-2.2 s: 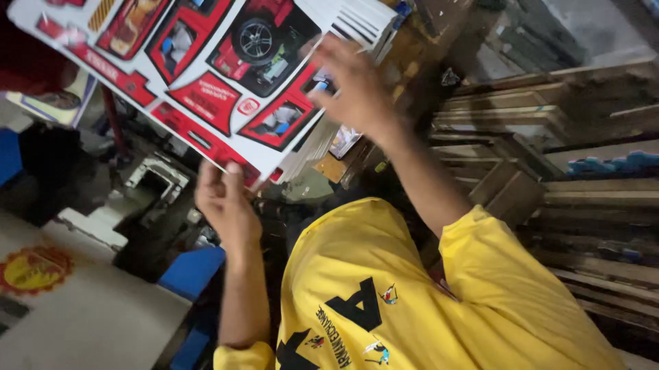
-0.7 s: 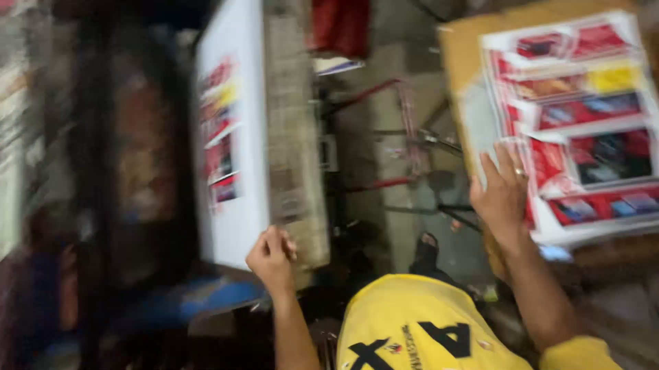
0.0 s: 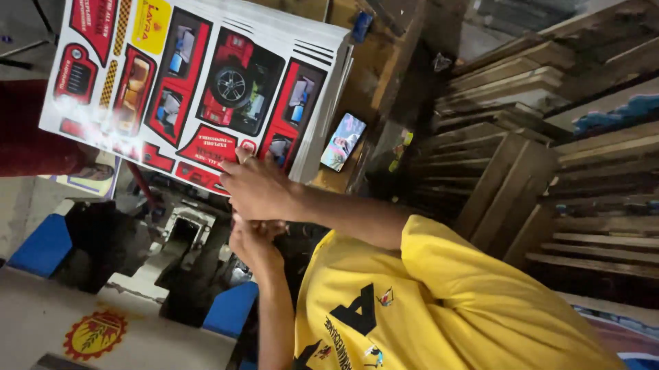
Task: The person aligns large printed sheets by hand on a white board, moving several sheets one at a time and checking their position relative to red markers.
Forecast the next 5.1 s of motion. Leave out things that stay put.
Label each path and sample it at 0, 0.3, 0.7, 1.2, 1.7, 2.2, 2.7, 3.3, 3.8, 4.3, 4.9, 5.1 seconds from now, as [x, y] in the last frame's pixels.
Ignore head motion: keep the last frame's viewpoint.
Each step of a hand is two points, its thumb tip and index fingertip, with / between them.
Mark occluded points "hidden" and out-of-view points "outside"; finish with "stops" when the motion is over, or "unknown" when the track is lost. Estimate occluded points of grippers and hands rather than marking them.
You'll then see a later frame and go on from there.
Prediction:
red car sticker sheet: [185, 87] [97, 139] [54, 245] [56, 262] outside outside outside outside hidden hidden hidden hidden
red car sticker sheet: hidden [226, 67] [226, 67] [226, 67] [226, 67] [191, 92] [171, 110] [121, 201] [140, 234] hidden hidden hidden
red car sticker sheet: hidden hidden hidden hidden hidden hidden hidden [224, 187] [224, 187] [224, 187] [202, 119] [202, 123]
left hand: [241, 214]/[259, 214] [167, 221]/[158, 205] [147, 297]/[157, 288] [149, 271]/[162, 269] outside [248, 237]/[250, 234] [224, 204]/[202, 189] [174, 283]/[188, 276] [191, 278]/[201, 281] outside [271, 194]/[267, 200] [260, 194]/[266, 204]
right hand: [239, 208]/[229, 180] [247, 131]/[240, 96] [231, 159]/[215, 147] [176, 205]/[155, 186] [190, 205]/[166, 197] [241, 209]/[237, 190] [249, 164]/[236, 128] [229, 182]/[207, 154] [199, 221]/[179, 218] [301, 212]/[293, 210] [340, 145]/[336, 133] [342, 146]/[334, 128]

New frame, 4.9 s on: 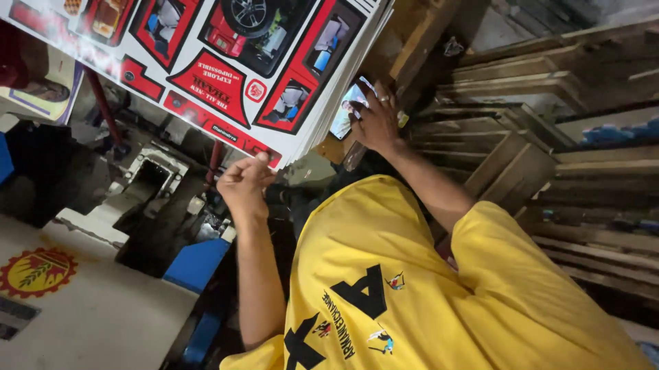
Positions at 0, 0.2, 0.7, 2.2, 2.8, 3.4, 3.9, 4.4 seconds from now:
red car sticker sheet: [196, 46] [195, 51] [195, 80] hidden hidden outside hidden hidden
red car sticker sheet: hidden hidden [277, 135] [277, 135] [208, 56] [139, 116] [103, 173] hidden
left hand: [262, 155]/[256, 161] [250, 152]/[254, 165] [141, 150]/[159, 152] [278, 277]/[287, 267] [250, 153]/[256, 168] [151, 217]/[169, 213] [159, 225]/[170, 232] [169, 325]/[181, 321]
right hand: [352, 117]/[350, 102] [353, 119]/[349, 96] [307, 58]/[316, 18] [334, 184]/[324, 175] [369, 46]/[370, 12] [242, 126]/[231, 74] [153, 176]/[135, 170] [255, 157]/[235, 136]

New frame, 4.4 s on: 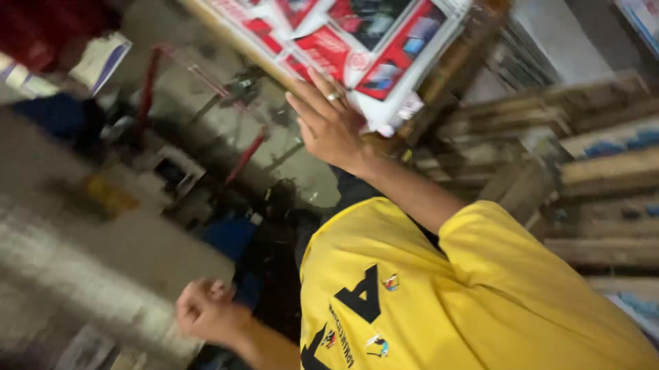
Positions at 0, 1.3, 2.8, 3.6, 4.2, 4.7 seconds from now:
red car sticker sheet: [335, 26] [149, 72] hidden hidden hidden hidden
red car sticker sheet: hidden [372, 26] outside outside [125, 186] [3, 262]
left hand: [190, 285]/[204, 283] [180, 221]/[144, 200] [333, 171]/[332, 168] [316, 97]/[285, 64] [183, 223]/[194, 223] [137, 315]/[130, 311]
right hand: [301, 121]/[289, 96] [309, 109]/[290, 86] [333, 119]/[324, 84] [394, 51]/[395, 31] [229, 156]/[212, 134] [254, 145]/[237, 137]

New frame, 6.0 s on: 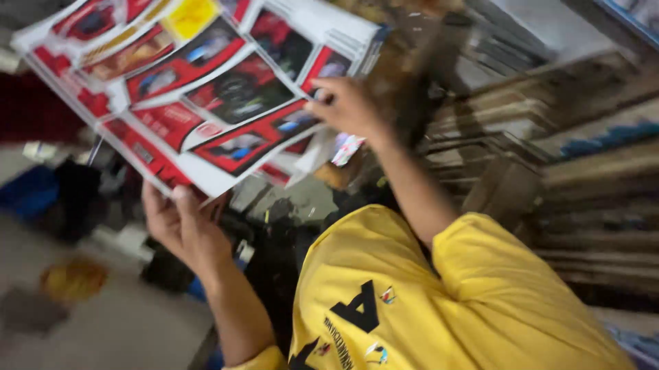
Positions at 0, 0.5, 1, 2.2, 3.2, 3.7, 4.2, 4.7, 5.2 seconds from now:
red car sticker sheet: [180, 82] [136, 143] [125, 179] hidden hidden hidden hidden hidden hidden
red car sticker sheet: [299, 46] [299, 46] [299, 46] [196, 24] [134, 180] [2, 344] stops
red car sticker sheet: hidden hidden hidden hidden [218, 110] [218, 110] [258, 14] [233, 24] [154, 155]
left hand: [185, 185]/[164, 163] [166, 241]/[181, 239] [162, 271]/[167, 277] [253, 128]/[255, 116] [176, 242]/[184, 242] outside [297, 187]/[296, 184] [261, 118]/[243, 99] [202, 233]/[203, 227]
right hand: [306, 105]/[310, 87] [205, 173]/[190, 160] [174, 218]/[154, 211] [260, 122]/[245, 89] [209, 194]/[192, 176] [195, 203]/[176, 197] [285, 139]/[272, 113] [298, 78]/[290, 35] [290, 121]/[269, 104]

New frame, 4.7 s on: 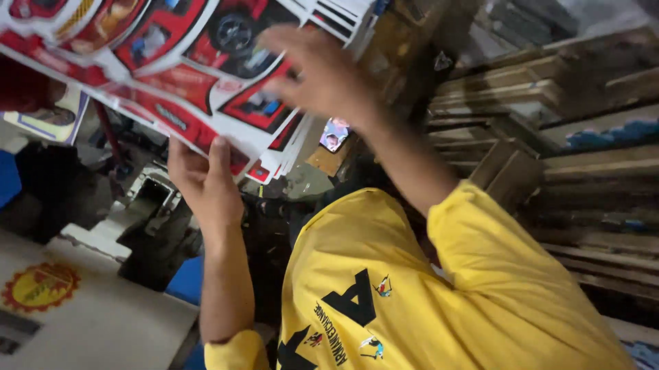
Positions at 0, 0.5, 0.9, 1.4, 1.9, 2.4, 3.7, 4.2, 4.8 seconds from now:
red car sticker sheet: [165, 51] [86, 182] [76, 207] [74, 314] hidden hidden hidden hidden hidden
red car sticker sheet: hidden outside outside outside outside [190, 48] [269, 30] [218, 63] [242, 66]
left hand: [218, 138]/[200, 115] [157, 248]/[160, 241] [155, 239]/[166, 239] [147, 338]/[150, 332] [270, 328]/[278, 326] [239, 161]/[257, 155] [235, 137]/[230, 122] [187, 185]/[195, 181] [189, 174]/[198, 174]
right hand: [265, 93]/[258, 46] [255, 138]/[238, 114] [169, 185]/[152, 161] [172, 221]/[153, 221] [265, 152]/[244, 115] [246, 151]/[236, 103] [257, 164]/[239, 152] [305, 80]/[285, 66] [317, 17]/[286, 30]

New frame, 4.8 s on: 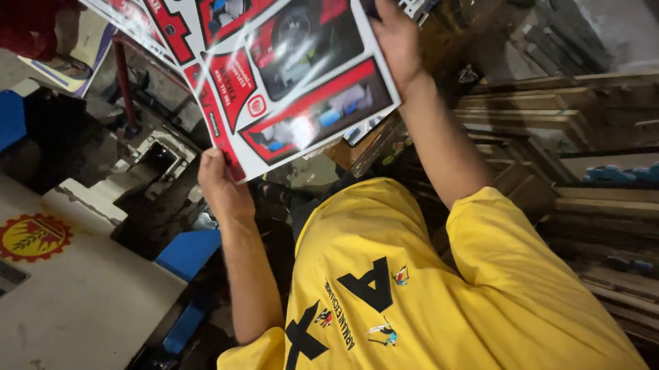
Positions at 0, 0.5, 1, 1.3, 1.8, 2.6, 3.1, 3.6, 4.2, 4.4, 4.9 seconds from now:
red car sticker sheet: [273, 51] [166, 85] [176, 119] [175, 115] hidden hidden hidden hidden hidden hidden hidden
red car sticker sheet: hidden [354, 27] [354, 27] [354, 27] [354, 27] outside [280, 8] [132, 125] [32, 252] hidden hidden
left hand: [212, 152]/[221, 153] [96, 201]/[90, 185] [183, 218]/[195, 219] [183, 208]/[191, 219] outside [289, 102]/[288, 111] [236, 69]/[252, 68] [177, 187]/[182, 189] [147, 295]/[157, 295] [284, 188]/[289, 190] [326, 94]/[347, 81]
right hand: [373, 5]/[339, 14] [284, 147]/[286, 109] [208, 152]/[192, 134] [204, 152]/[192, 141] [307, 91]/[292, 64] [386, 42]/[383, 5] [375, 31]/outside [217, 138]/[207, 114] [282, 117]/[265, 102] [338, 102]/[336, 58] [328, 86]/[328, 58]

